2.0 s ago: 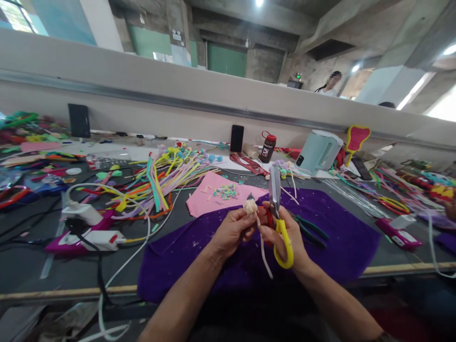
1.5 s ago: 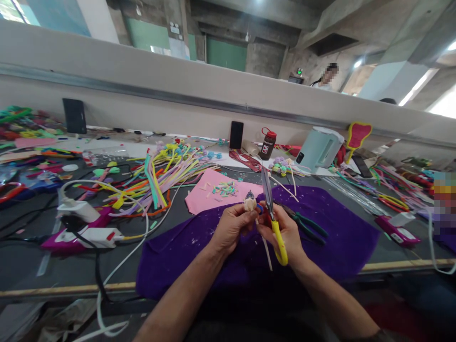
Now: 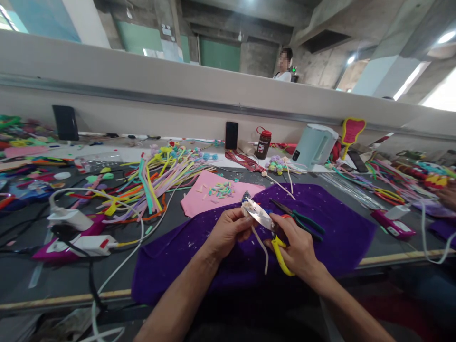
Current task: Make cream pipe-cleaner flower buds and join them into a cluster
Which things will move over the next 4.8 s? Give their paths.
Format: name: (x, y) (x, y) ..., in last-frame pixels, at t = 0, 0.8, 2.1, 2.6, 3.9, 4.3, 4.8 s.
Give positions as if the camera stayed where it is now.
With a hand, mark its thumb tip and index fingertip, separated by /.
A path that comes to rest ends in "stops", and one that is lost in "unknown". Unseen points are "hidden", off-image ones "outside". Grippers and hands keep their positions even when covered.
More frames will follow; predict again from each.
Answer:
cream pipe-cleaner flower bud with stem: (254, 230) (253, 230) (251, 228) (258, 238) (256, 222) (252, 223) (250, 222)
scissors with yellow and red handles: (272, 231) (273, 229) (287, 226) (303, 201) stops
left hand: (254, 219)/(254, 224) (253, 219)/(254, 223) (250, 219)/(260, 219) (264, 231)/(267, 230) (254, 211)/(255, 214) (252, 210)/(250, 218) (252, 209)/(248, 216)
right hand: (270, 240)/(272, 217) (271, 240)/(272, 215) (281, 238)/(280, 215) (308, 206)/(307, 195) (254, 223)/(256, 228) (251, 224)/(252, 229) (249, 222)/(250, 228)

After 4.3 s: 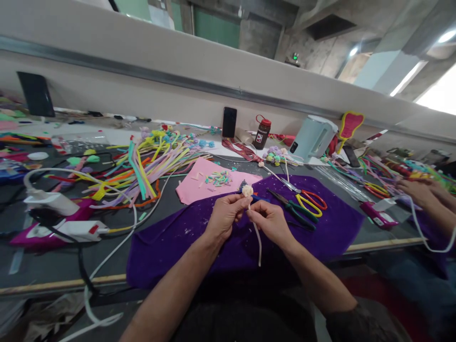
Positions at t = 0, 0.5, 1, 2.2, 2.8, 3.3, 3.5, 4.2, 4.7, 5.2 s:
cream pipe-cleaner flower bud with stem: (251, 211) (249, 210) (254, 210) (243, 201) (238, 202) (241, 204) (243, 204) (247, 208) stops
blue hot glue gun: (243, 188) (243, 188) (243, 188) (243, 188) (251, 190) (280, 182) (284, 198) (277, 210) stops
left hand: (251, 198)/(248, 206) (251, 198)/(247, 204) (253, 200)/(252, 208) (243, 191)/(245, 193) (239, 189)/(241, 190) (241, 191)/(244, 193) (242, 192)/(245, 193) (247, 197)/(248, 196) stops
right hand: (249, 212)/(250, 217) (248, 210)/(248, 216) (252, 213)/(253, 218) (270, 195)/(264, 197) (255, 197)/(253, 189) (280, 192)/(267, 190) (280, 212)/(270, 207) (272, 226)/(268, 225) (274, 225)/(272, 228) (273, 225)/(270, 225)

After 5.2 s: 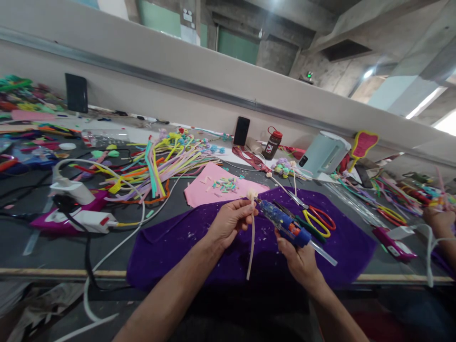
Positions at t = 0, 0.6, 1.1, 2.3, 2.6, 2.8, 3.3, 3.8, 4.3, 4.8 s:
cream pipe-cleaner flower bud with stem: (253, 219) (252, 218) (253, 218) (247, 229) (238, 224) (233, 221) (232, 217) (252, 205) (261, 208) (261, 209)
blue hot glue gun: (285, 224) (285, 225) (285, 226) (263, 208) stops
left hand: (256, 207)/(256, 208) (257, 207)/(256, 208) (256, 207)/(256, 208) (252, 220)/(254, 223) (241, 214)/(244, 217) (234, 211)/(239, 213) (232, 206)/(235, 207) (252, 194)/(252, 194) (262, 195)/(263, 196) (261, 196)/(262, 199)
right hand: (280, 239)/(276, 238) (279, 239)/(276, 236) (279, 239)/(277, 238) (255, 197)/(253, 193) (212, 189)/(208, 189) (205, 190)/(206, 190) (233, 185)/(231, 183) (264, 190)/(261, 185) (272, 190)/(271, 187) (267, 192)/(267, 196)

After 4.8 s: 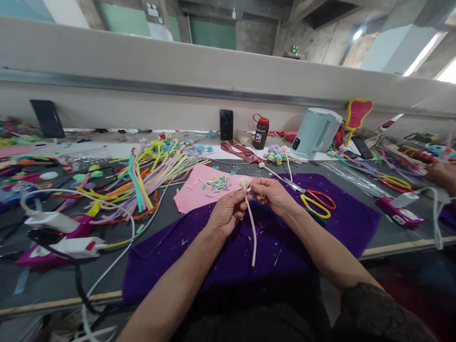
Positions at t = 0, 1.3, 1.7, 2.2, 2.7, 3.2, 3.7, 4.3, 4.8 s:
cream pipe-cleaner flower bud with stem: (249, 206) (246, 209) (245, 212) (243, 217) (243, 222) (244, 223) (243, 223) (244, 216) (246, 212)
left hand: (247, 192)/(250, 194) (249, 194)/(248, 201) (248, 195)/(247, 205) (254, 203)/(252, 210) (257, 210)/(255, 215) (257, 210)/(254, 216) (257, 210)/(253, 216) (253, 203)/(256, 208) (252, 199)/(256, 204)
right hand: (251, 187)/(254, 191) (253, 192)/(254, 196) (254, 193)/(251, 191) (267, 189)/(265, 192) (262, 201)/(261, 204) (261, 202)/(262, 205) (262, 202)/(263, 204) (270, 184)/(263, 180) (261, 197)/(251, 178)

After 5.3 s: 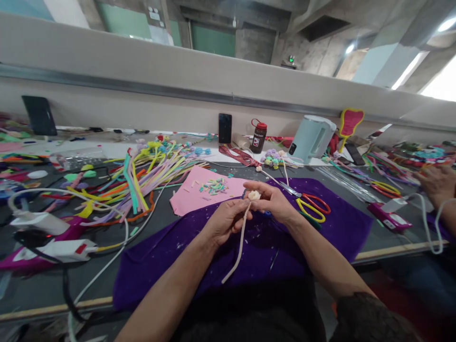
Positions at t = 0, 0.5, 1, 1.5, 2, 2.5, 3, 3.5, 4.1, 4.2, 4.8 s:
cream pipe-cleaner flower bud with stem: (246, 215) (241, 216) (240, 218) (245, 218) (239, 212) (235, 210) (242, 213) (245, 215) stops
blue hot glue gun: (261, 212) (261, 212) (261, 212) (261, 212) (261, 212) (247, 201) (277, 202) (281, 216) (276, 221) stops
left hand: (251, 202)/(251, 216) (249, 201)/(250, 207) (250, 202)/(250, 210) (252, 206)/(251, 212) (242, 197)/(245, 200) (236, 195)/(241, 196) (240, 198)/(246, 200) (247, 202)/(249, 207) (248, 203)/(250, 208) (249, 203)/(251, 208) (250, 204)/(249, 212)
right hand: (251, 206)/(244, 186) (251, 209)/(243, 187) (252, 199)/(244, 187) (257, 190)/(250, 186) (270, 191)/(267, 190) (255, 207)/(254, 200) (294, 209)/(277, 210) (295, 233)/(279, 232) (288, 237)/(280, 246) (287, 237)/(281, 248) (285, 237)/(283, 249)

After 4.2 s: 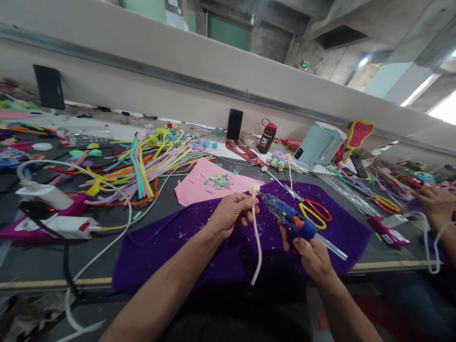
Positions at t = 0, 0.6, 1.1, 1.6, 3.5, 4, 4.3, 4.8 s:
cream pipe-cleaner flower bud with stem: (254, 213) (254, 214) (253, 214) (253, 213) (240, 209) (226, 205) (225, 204) (252, 215)
blue hot glue gun: (291, 219) (287, 218) (288, 219) (287, 218) hidden hidden hidden (258, 195)
left hand: (258, 200)/(258, 206) (259, 202)/(257, 209) (258, 201)/(256, 209) (258, 200)/(255, 209) (242, 194)/(247, 199) (226, 187)/(234, 194) (226, 187)/(231, 194) (255, 203)/(255, 209)

